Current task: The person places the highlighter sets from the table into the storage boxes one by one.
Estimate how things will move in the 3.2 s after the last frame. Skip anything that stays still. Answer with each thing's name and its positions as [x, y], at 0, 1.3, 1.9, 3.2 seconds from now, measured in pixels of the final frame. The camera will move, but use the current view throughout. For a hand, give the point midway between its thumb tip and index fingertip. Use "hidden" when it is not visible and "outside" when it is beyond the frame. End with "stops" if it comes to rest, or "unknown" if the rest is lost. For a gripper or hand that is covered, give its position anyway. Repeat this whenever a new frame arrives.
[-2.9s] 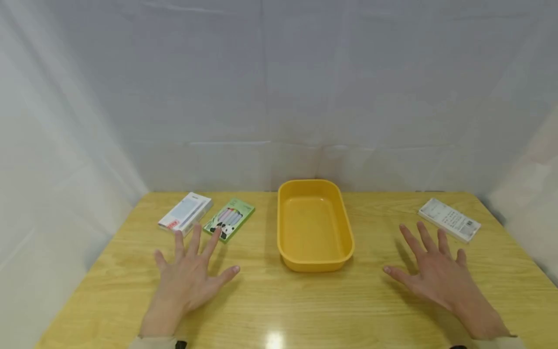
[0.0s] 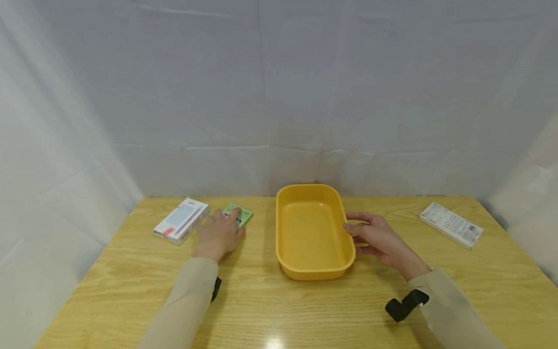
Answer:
green highlighter box with panda print: [228, 224] [229, 227] [233, 220] [289, 197]
left hand: [237, 216] [238, 219] [242, 213] [297, 201]

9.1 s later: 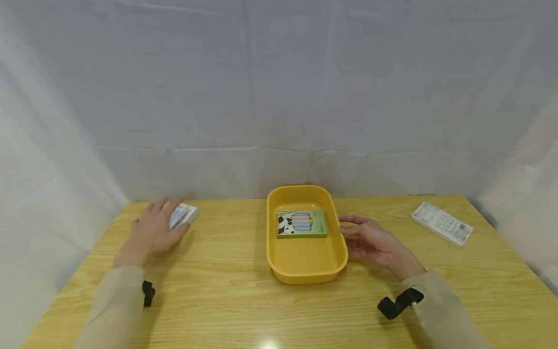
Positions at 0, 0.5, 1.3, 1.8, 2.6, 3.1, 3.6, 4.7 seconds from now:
white highlighter pack with red and blue label: [173, 222] [173, 222] [172, 224] [172, 226] [175, 224] [173, 213] [173, 210] [193, 197]
left hand: [185, 208] [182, 214] [183, 214] [185, 216] [185, 214] [184, 208] [183, 206] [203, 196]

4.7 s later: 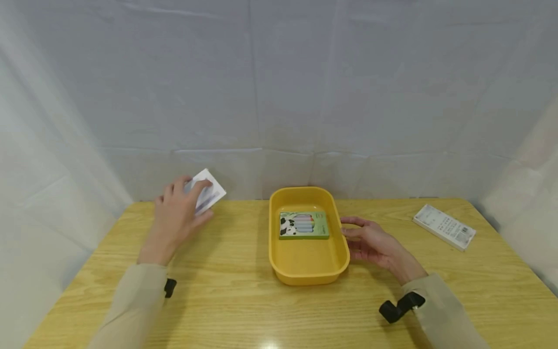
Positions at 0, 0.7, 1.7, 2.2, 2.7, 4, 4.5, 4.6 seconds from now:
white highlighter pack with red and blue label: [198, 197] [221, 197] [264, 210] [284, 219] [300, 227] [312, 248] [310, 250] [309, 252]
left hand: [207, 197] [228, 198] [266, 216] [286, 225] [300, 234] [315, 252] stops

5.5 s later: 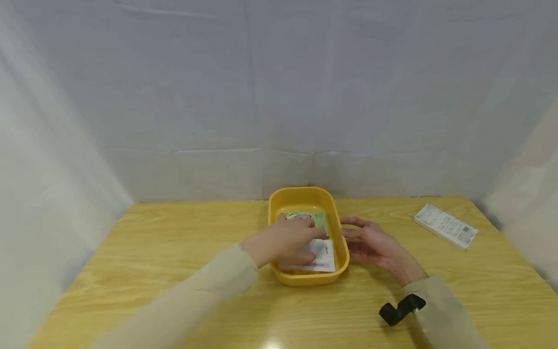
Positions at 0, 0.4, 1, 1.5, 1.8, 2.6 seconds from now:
left hand: [311, 244] [283, 218] [259, 225] [264, 228] stops

